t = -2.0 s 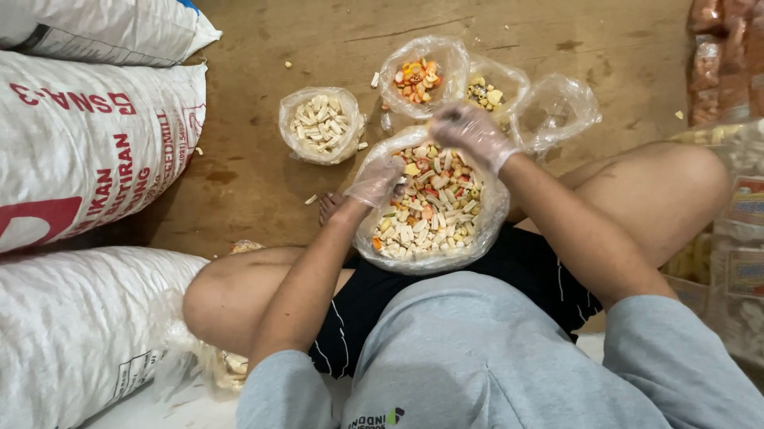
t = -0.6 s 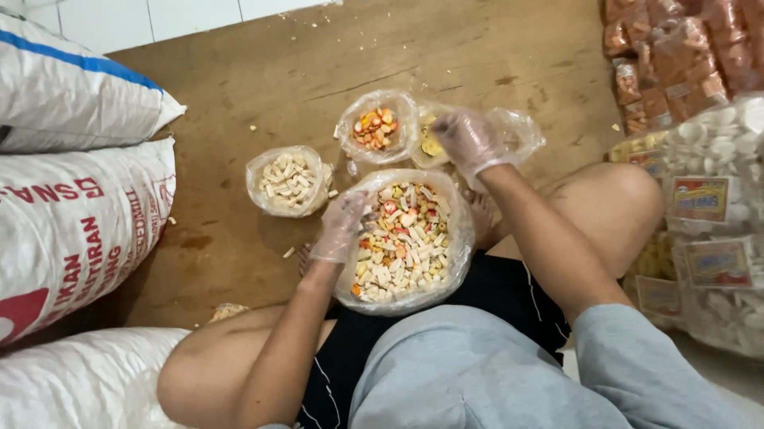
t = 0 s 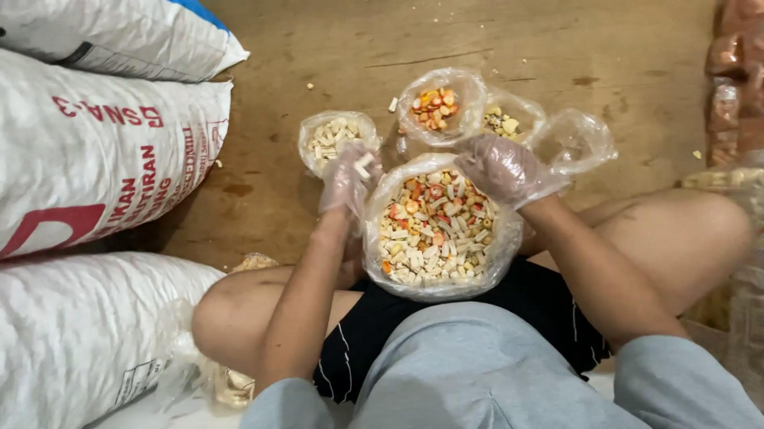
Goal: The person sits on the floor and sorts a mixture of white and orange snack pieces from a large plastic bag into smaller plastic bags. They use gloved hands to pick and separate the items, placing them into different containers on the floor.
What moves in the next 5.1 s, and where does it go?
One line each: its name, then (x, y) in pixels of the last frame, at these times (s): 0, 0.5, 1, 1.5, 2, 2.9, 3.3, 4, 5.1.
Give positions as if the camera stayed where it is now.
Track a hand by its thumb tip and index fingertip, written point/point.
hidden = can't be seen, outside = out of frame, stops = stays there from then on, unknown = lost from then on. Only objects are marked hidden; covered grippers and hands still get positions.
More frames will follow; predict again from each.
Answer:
round orange-rimmed snack piece: hidden hidden hidden (445, 201) (461, 214) (440, 204) (434, 207) (469, 140) hidden
left hand: (352, 152)/(361, 149) (384, 149)/(369, 139) (427, 245)/(417, 241) (419, 237)/(419, 242) (428, 246)/(422, 247) (419, 216)/(414, 218) (443, 222)/(435, 216) (420, 228)/(418, 231) (412, 228)/(408, 222)
right hand: (456, 165)/(453, 155) (445, 234)/(431, 199) (450, 219)/(451, 212) (454, 208)/(460, 199) (467, 229)/(471, 218) (443, 223)/(447, 211) (440, 219)/(441, 212) (470, 141)/(470, 132) (438, 215)/(437, 195)

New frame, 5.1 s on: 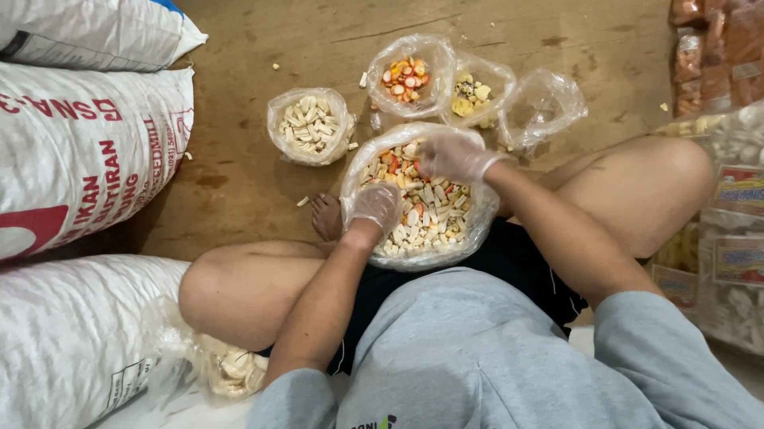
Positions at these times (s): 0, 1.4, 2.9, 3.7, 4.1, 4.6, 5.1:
white snack stick: hidden hidden (427, 144) (411, 148) (359, 130) hidden hidden
left hand: (393, 200)/(389, 195) (397, 208)/(390, 205) (379, 159)/(390, 156) (399, 166)/(389, 152) (417, 195)/(413, 177) (374, 161)/(385, 160) (377, 147)/(381, 149)
right hand: (416, 181)/(413, 162) (448, 185)/(453, 189) (432, 133)/(415, 134) (420, 148)/(408, 139) (367, 135)/(359, 119) (401, 175)/(396, 154) (394, 175)/(393, 169)

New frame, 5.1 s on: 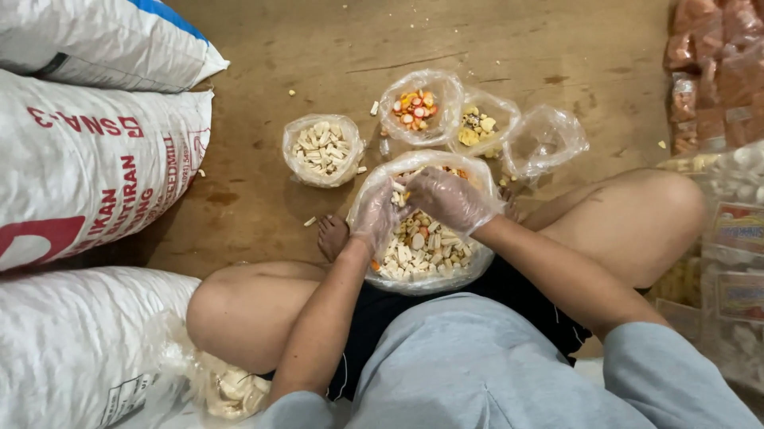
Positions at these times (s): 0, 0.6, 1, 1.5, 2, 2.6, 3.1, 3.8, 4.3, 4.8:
bunch of white snack sticks: (398, 193) (394, 189) (388, 191) (361, 172) hidden hidden hidden hidden hidden hidden
round orange snack piece: hidden hidden hidden hidden hidden (429, 191) (433, 157) hidden hidden hidden
left hand: (389, 171)/(392, 173) (382, 175)/(392, 176) (379, 173)/(391, 173) (359, 162)/(370, 161) (345, 156)/(325, 147) (405, 206)/(401, 202) (408, 219)/(399, 202) (403, 213)/(399, 216) (416, 211)/(409, 212) (423, 212)/(415, 212)
right hand: (405, 198)/(404, 192) (429, 184)/(426, 175) (448, 122)/(446, 116) (420, 163)/(416, 156) (432, 209)/(432, 199) (429, 192)/(419, 177) (437, 160)/(432, 146) (427, 197)/(434, 197) (431, 192)/(439, 199) (433, 157)/(430, 149)

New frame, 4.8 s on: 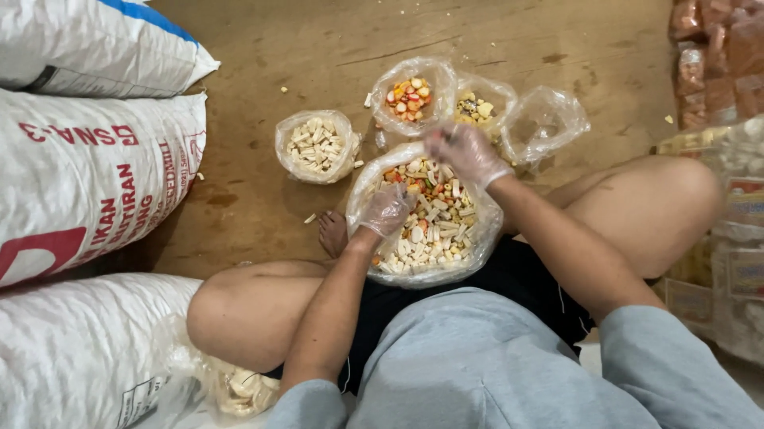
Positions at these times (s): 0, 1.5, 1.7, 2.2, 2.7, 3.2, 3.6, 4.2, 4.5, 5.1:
left hand: (419, 203)/(411, 204) (404, 212)/(400, 218) (401, 211)/(397, 216) (406, 213)/(402, 217) (406, 219)/(404, 217) (418, 213)/(417, 216) (408, 179)/(409, 169) (421, 193)/(419, 192) (406, 218)/(399, 219) (397, 212)/(396, 216)
right hand: (423, 147)/(420, 139) (422, 199)/(408, 183) (427, 200)/(431, 191) (418, 192)/(410, 182) (431, 161)/(409, 157) (469, 106)/(485, 80) (416, 170)/(407, 153) (436, 159)/(429, 145) (466, 125)/(466, 108) (445, 182)/(455, 176)

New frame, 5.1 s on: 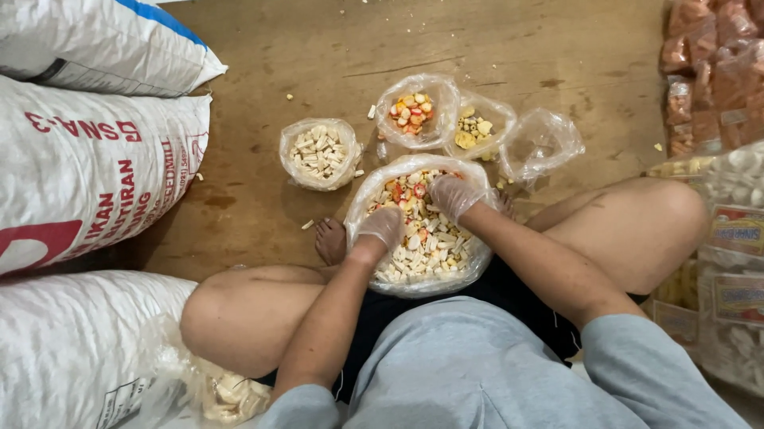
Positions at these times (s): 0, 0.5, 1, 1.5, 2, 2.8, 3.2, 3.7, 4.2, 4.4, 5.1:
bunch of white snack sticks: hidden (410, 197) (353, 157) hidden hidden hidden hidden hidden hidden hidden hidden
left hand: (395, 224)/(394, 228) (413, 193)/(415, 189) (355, 153)/(353, 156) (378, 184)/(383, 174) (397, 211)/(392, 205) (397, 207)/(395, 204) (409, 186)/(400, 173) (425, 206)/(412, 188) (399, 226)/(395, 224) (396, 223)/(394, 223) (410, 201)/(409, 200)
right hand: (443, 198)/(452, 193) (411, 187)/(412, 165) (418, 166)/(414, 156) (426, 203)/(414, 188) (422, 216)/(418, 211) (413, 182)/(410, 169) (405, 187)/(403, 174) (438, 144)/(440, 132) (395, 193)/(393, 180) (391, 195)/(391, 186) (416, 193)/(422, 193)

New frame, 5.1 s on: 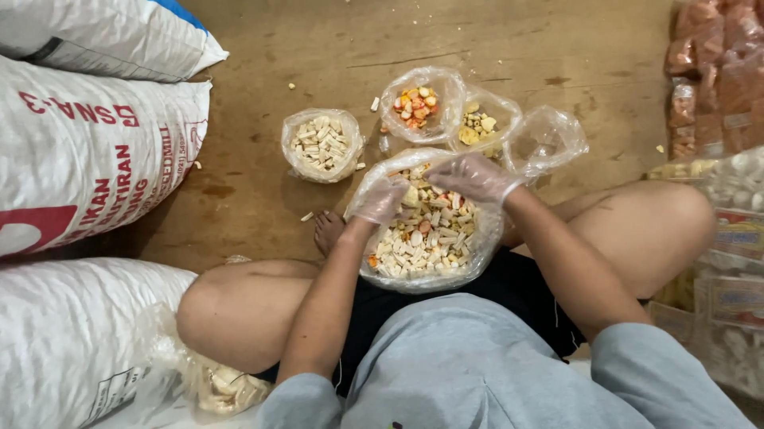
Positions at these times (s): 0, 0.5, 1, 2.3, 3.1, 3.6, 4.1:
round pale yellow cracker: (409, 197) (420, 185) (452, 146) hidden hidden hidden hidden
left hand: (414, 195)/(413, 194) (403, 167)/(407, 161) (406, 173)/(419, 180) (274, 150)/(299, 148) (404, 222)/(398, 221) (400, 221)/(393, 225) (410, 220)/(404, 225)
right hand: (422, 188)/(427, 188) (424, 192)/(424, 181) (458, 152)/(461, 148) (467, 113)/(452, 105) (425, 216)/(429, 212) (430, 159)/(429, 160) (447, 147)/(438, 139)

